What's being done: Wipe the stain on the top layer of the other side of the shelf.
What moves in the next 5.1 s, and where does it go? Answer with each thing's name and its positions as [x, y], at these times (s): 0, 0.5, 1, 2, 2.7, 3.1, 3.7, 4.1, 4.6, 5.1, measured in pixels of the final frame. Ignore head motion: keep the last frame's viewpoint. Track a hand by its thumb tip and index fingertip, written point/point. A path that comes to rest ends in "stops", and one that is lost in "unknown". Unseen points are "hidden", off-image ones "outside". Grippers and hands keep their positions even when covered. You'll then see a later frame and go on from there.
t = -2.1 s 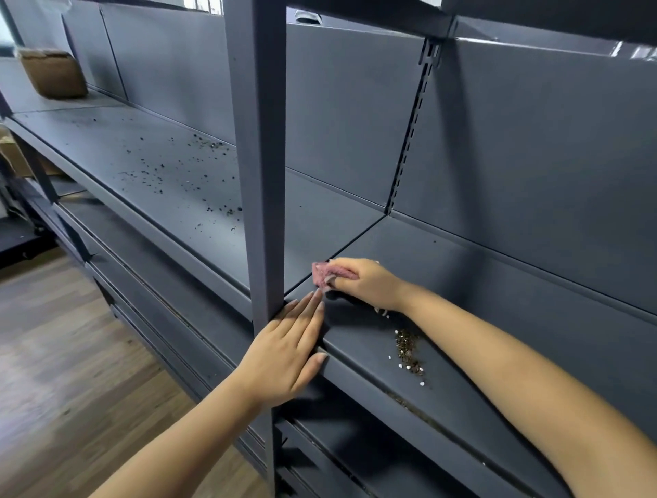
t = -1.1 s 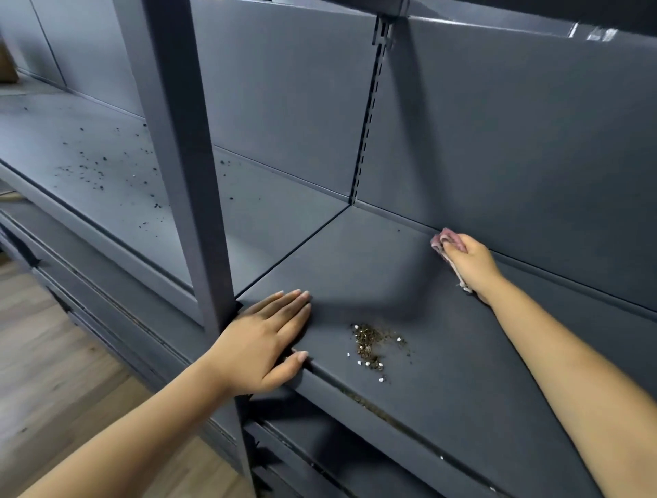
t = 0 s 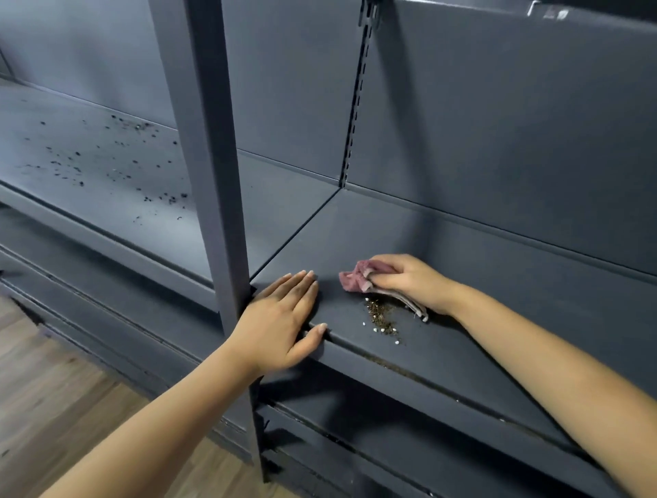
pink cleaning cloth: [368, 278] [322, 276] [366, 299] [411, 299] [416, 332] [445, 341] outside hidden hidden hidden
left hand: [325, 309]/[305, 285] [316, 312]/[289, 288] [318, 312]/[293, 287] [336, 318]/[318, 299] [326, 321]/[312, 309] [330, 335]/[328, 295] outside unknown
right hand: [361, 282]/[361, 282] [318, 276]/[306, 282] [379, 299]/[354, 294] [407, 296]/[395, 300] [400, 330]/[395, 303] [429, 378]/[423, 317] outside unknown

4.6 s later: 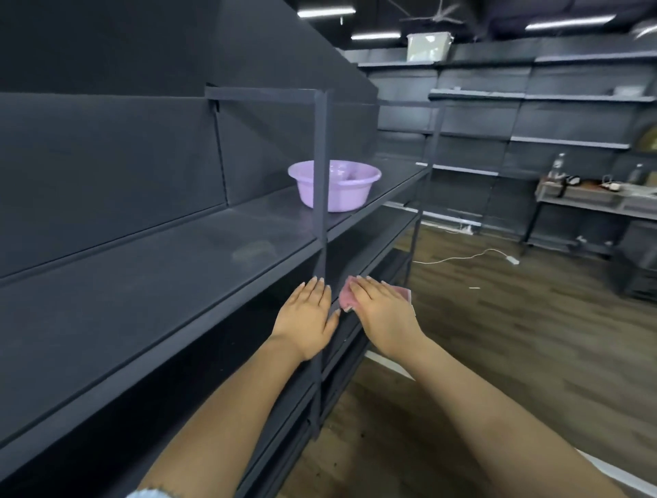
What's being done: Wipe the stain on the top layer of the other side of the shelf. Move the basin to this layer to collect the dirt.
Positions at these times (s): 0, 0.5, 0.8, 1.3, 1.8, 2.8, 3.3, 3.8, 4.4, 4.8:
pink cleaning cloth: [372, 294] [398, 236] [396, 219] [395, 195] [388, 185] [410, 189] [443, 214] [383, 268] outside hidden
purple plastic basin: [335, 185] [335, 185] [335, 185] [335, 185] [338, 181] [356, 183] [416, 227] [380, 302] outside hidden
left hand: [337, 304]/[328, 275] [370, 233]/[364, 216] [373, 223]/[365, 209] [359, 200]/[355, 210] [340, 179]/[334, 192] [353, 186]/[348, 187] [401, 240]/[397, 241] [363, 342]/[349, 341] unknown
right hand: [365, 318]/[357, 289] [393, 251]/[385, 226] [390, 224]/[383, 204] [392, 211]/[386, 193] [386, 199]/[380, 181] [407, 207]/[401, 189] [441, 219]/[429, 198] [386, 277]/[362, 255] outside unknown

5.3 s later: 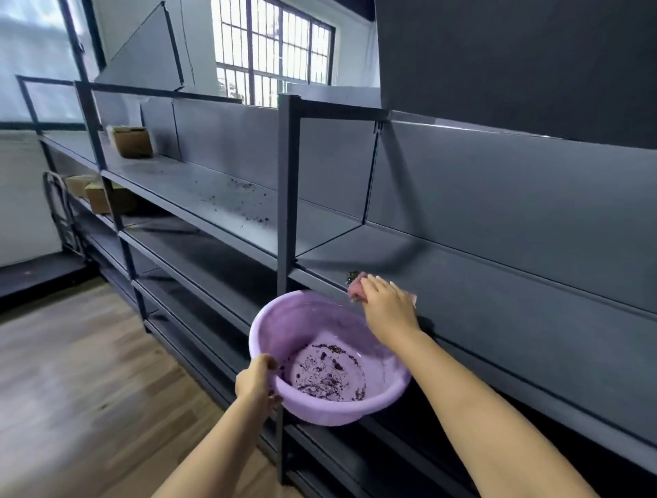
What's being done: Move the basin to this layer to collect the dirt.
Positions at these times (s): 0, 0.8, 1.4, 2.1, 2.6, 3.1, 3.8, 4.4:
pink cleaning cloth: [377, 292] [367, 266] [334, 304] [377, 265] [375, 287] [336, 308] [383, 299] [338, 350]
purple plastic basin: [330, 357] [347, 340] [338, 338] [352, 337] [343, 332] [342, 344] [351, 348] [334, 374]
left hand: [277, 368]/[276, 372] [299, 346]/[300, 345] [300, 341]/[301, 341] [304, 335]/[306, 334] [298, 330]/[297, 329] [298, 338]/[299, 339] [307, 348]/[306, 348] [271, 388]/[271, 389]
right hand: [367, 294]/[363, 269] [357, 259]/[354, 262] [326, 306]/[319, 303] [373, 267]/[367, 262] [362, 287]/[361, 274] [333, 315]/[318, 292] [368, 303]/[368, 282] [332, 352]/[319, 354]

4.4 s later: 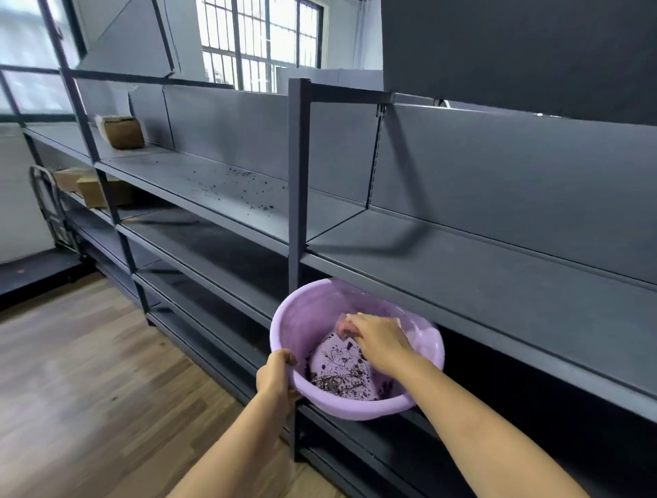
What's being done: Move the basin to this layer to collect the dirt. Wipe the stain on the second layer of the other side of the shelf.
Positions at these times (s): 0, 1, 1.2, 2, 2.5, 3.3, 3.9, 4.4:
pink cleaning cloth: [358, 327] [509, 320] [560, 319] [614, 271] outside outside outside outside
purple plastic basin: [355, 349] [348, 285] [381, 269] [451, 257] [463, 252] [461, 241] stops
left hand: [297, 365]/[297, 365] [266, 319]/[264, 315] [321, 291]/[318, 288] [440, 252]/[433, 254] [457, 244]/[456, 263] outside/[563, 493] outside outside
right hand: [353, 329]/[340, 331] [487, 320]/[465, 292] [541, 322]/[512, 301] [600, 267]/[580, 256] [643, 296]/[625, 283] outside outside outside

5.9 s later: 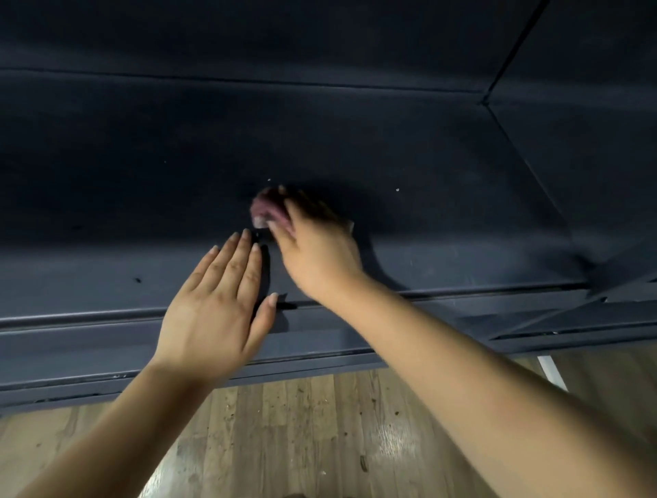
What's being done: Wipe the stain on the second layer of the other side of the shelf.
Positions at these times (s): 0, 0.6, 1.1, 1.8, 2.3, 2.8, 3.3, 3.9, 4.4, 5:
pink cleaning cloth: [279, 209] [344, 170] [418, 157] [348, 149] [335, 122] [261, 134] [333, 198] [233, 180] [284, 200] [260, 212]
left hand: [270, 276]/[239, 244] [274, 272]/[228, 234] [274, 273]/[226, 236] [271, 277]/[227, 234] [273, 272]/[230, 234] [272, 274]/[230, 237] [130, 283]/[105, 260] [111, 278]/[86, 257] [111, 277]/[84, 256] outside
right hand: [275, 213]/[281, 193] [337, 174]/[336, 159] [413, 164]/[419, 150] [344, 157]/[349, 149] [327, 121]/[329, 126] [251, 137]/[245, 136] [322, 197]/[330, 195] [229, 189]/[239, 184] [272, 205]/[283, 192] [239, 218]/[271, 205]

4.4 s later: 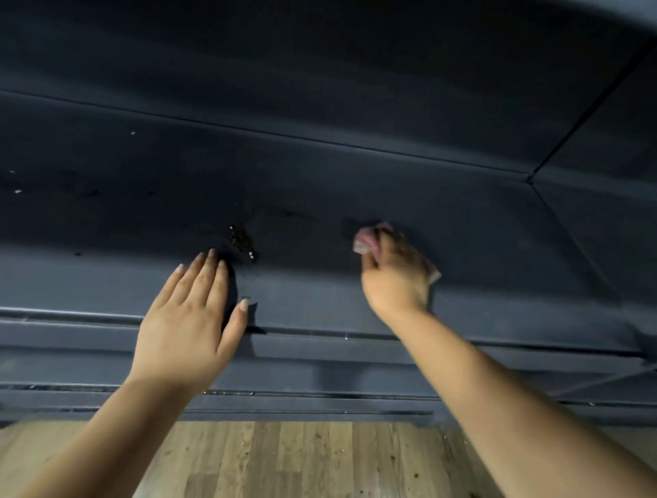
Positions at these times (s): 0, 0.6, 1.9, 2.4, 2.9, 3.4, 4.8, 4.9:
pink cleaning cloth: [375, 243] [358, 251] [151, 204] [221, 208] [250, 196] [187, 175] [60, 194] [93, 169]
left hand: [242, 291]/[207, 271] [153, 297]/[127, 273] [148, 293]/[130, 271] [54, 278]/[38, 263] [57, 283]/[40, 260] [56, 277]/[50, 257] [25, 263]/[19, 251] [5, 254]/outside
right hand: [367, 247]/[370, 237] [347, 254]/[361, 246] [140, 207]/[151, 186] [207, 210]/[223, 193] [242, 205]/[254, 189] [174, 184]/[178, 179] [33, 203]/[42, 190] [85, 179]/[78, 170]

